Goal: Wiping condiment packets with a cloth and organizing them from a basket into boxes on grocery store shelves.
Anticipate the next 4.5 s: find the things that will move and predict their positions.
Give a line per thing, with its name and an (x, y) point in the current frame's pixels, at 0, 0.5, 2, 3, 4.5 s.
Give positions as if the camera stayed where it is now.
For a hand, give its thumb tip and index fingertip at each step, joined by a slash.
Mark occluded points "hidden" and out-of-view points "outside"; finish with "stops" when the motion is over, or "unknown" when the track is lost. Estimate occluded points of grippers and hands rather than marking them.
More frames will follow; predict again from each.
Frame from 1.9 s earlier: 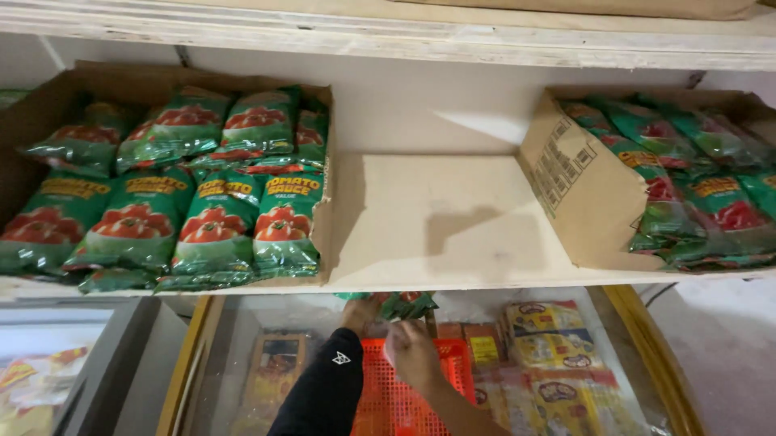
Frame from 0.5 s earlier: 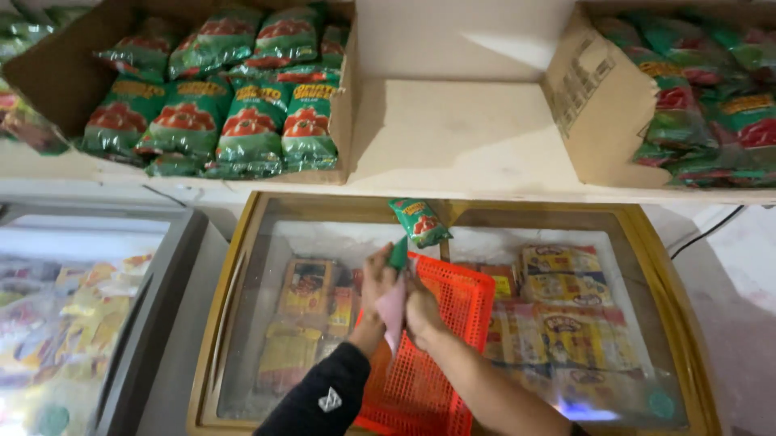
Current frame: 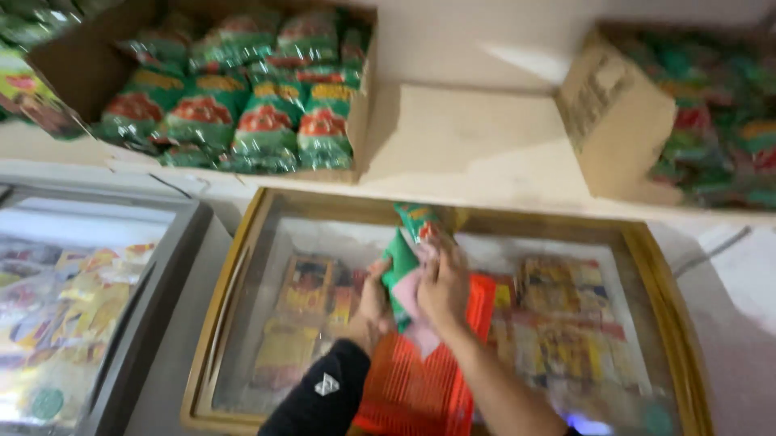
pink cloth: (416, 309) (455, 305) (450, 373) (377, 314) (247, 146)
green tomato sauce packet: (400, 276) (407, 327) (422, 304) (359, 229) (216, 28)
left hand: (389, 258)/(413, 254) (379, 269)/(410, 268) (411, 283)/(435, 284) (344, 191)/(332, 162) (260, 46)/(258, 20)
right hand: (434, 247)/(431, 234) (415, 280)/(411, 260) (410, 303)/(442, 293) (378, 227)/(372, 215) (236, 69)/(262, 94)

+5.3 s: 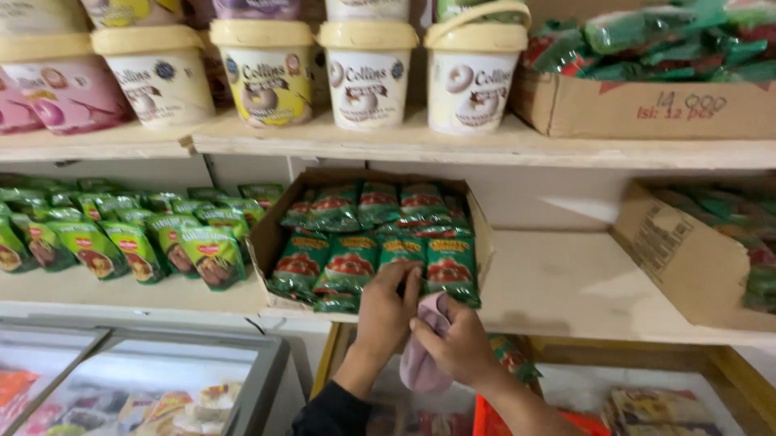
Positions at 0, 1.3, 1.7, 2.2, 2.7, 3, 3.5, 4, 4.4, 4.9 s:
pink cloth: (423, 351) outside outside outside (537, 406) (536, 413) (533, 425) outside hidden hidden
green tomato sauce packet: (512, 357) (512, 357) (518, 366) (494, 369) (511, 398) outside outside (510, 432) outside outside
left hand: (416, 270)/(417, 263) (508, 402)/(535, 413) (505, 421)/(506, 414) (485, 422)/(484, 414) (500, 398)/(521, 407) (501, 411)/(521, 421) outside (485, 412)/(497, 418) (520, 407)/(532, 422) (565, 430)/(523, 400)
right hand: (414, 323)/(415, 314) (520, 413)/(518, 410) (515, 394)/(519, 386) (495, 372)/(495, 368) outside/(519, 414) outside (541, 433)/(543, 420) outside (570, 424)/(529, 425) (553, 417)/(530, 431)

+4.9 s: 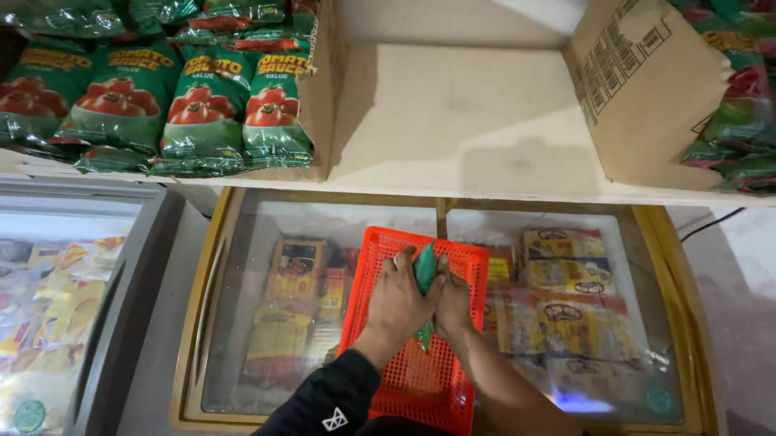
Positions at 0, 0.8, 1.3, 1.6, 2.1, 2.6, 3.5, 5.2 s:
pink cloth: hidden (419, 342) (409, 343) (390, 351) (323, 309) (226, 248) (128, 154) hidden
green tomato sauce packet: (424, 285) (448, 261) (435, 283) (429, 279) (350, 253) (221, 124) (195, 58) (160, 52)
left hand: (442, 279)/(408, 249) (438, 265)/(450, 275) (397, 273)/(425, 289) (402, 285)/(413, 293) (326, 264)/(347, 256) (169, 165)/(190, 147) (155, 134)/(98, 94) (375, 317)/(360, 308)
right hand: (449, 259)/(425, 270) (474, 244)/(453, 260) (445, 269)/(452, 262) (455, 251)/(455, 251) (368, 193)/(367, 194) outside/(198, 9) (175, 30)/(194, 13) (480, 339)/(482, 299)

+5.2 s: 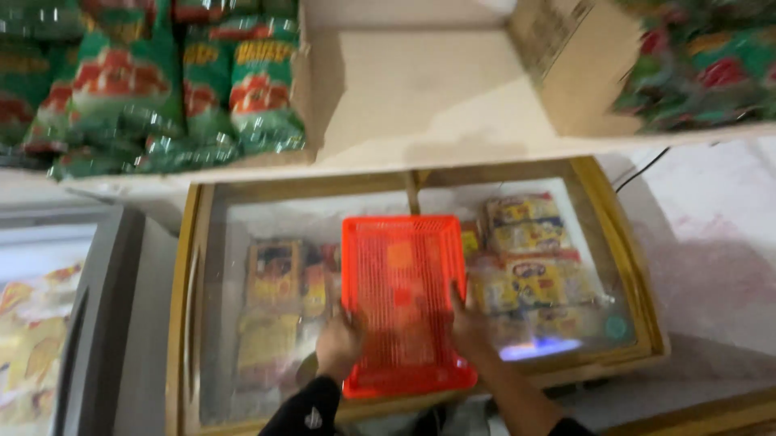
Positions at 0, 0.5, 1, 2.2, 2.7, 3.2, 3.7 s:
red plastic basket: (405, 305) (406, 296) (402, 298) (497, 294) (501, 284) (507, 265) (503, 257)
right hand: (457, 316)/(453, 279) (457, 307)/(449, 273) (454, 321)/(445, 291) (535, 310)/(523, 264) (531, 303)/(532, 264) (513, 291)/(519, 264) (506, 284)/(511, 256)

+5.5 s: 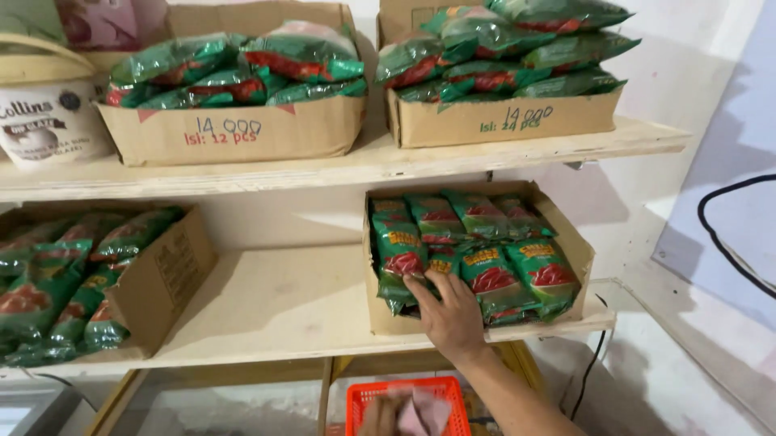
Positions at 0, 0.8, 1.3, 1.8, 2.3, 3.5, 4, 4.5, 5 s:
pink cloth: hidden (414, 361) outside outside hidden hidden hidden outside outside
bunch of green chili sauce packets: (410, 266) (410, 269) (404, 401) outside outside stops
bunch of green chili sauce packets: (418, 220) (418, 220) (418, 220) (418, 220) (418, 220) (434, 207) (438, 259) outside outside
right hand: (423, 298)/(410, 275) (409, 326)/(404, 304) outside outside (402, 428)/(398, 414) (450, 241)/(437, 221) (464, 321)/(460, 285) outside outside

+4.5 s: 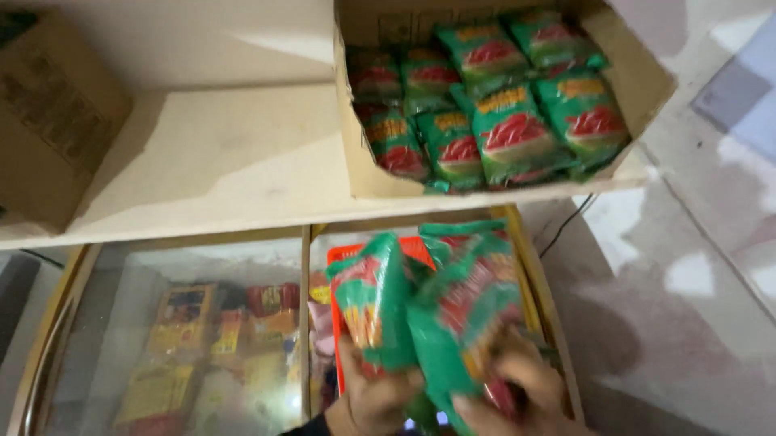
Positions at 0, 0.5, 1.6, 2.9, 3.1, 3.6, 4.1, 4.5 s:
bunch of green chili sauce packets: (430, 315) (395, 271) (410, 279) (410, 279) (410, 279) (410, 279) (410, 279) hidden
bunch of green chili sauce packets: (509, 131) (509, 131) (493, 100) (518, 66) (505, 132) (404, 272) (382, 294) (391, 294)
left hand: (433, 378)/(434, 343) (387, 295)/(380, 261) (459, 142)/(460, 88) (502, 98)/(471, 57) (482, 195)/(448, 151) (399, 317)/(383, 306) (399, 328)/(389, 306) (411, 277)/(402, 253)
right hand: (457, 362)/(475, 334) (408, 297)/(395, 269) (463, 142)/(511, 37) (492, 136)/(516, 107) (471, 220)/(503, 208) (392, 327)/(402, 302) (397, 343)/(402, 304) (429, 272)/(429, 255)

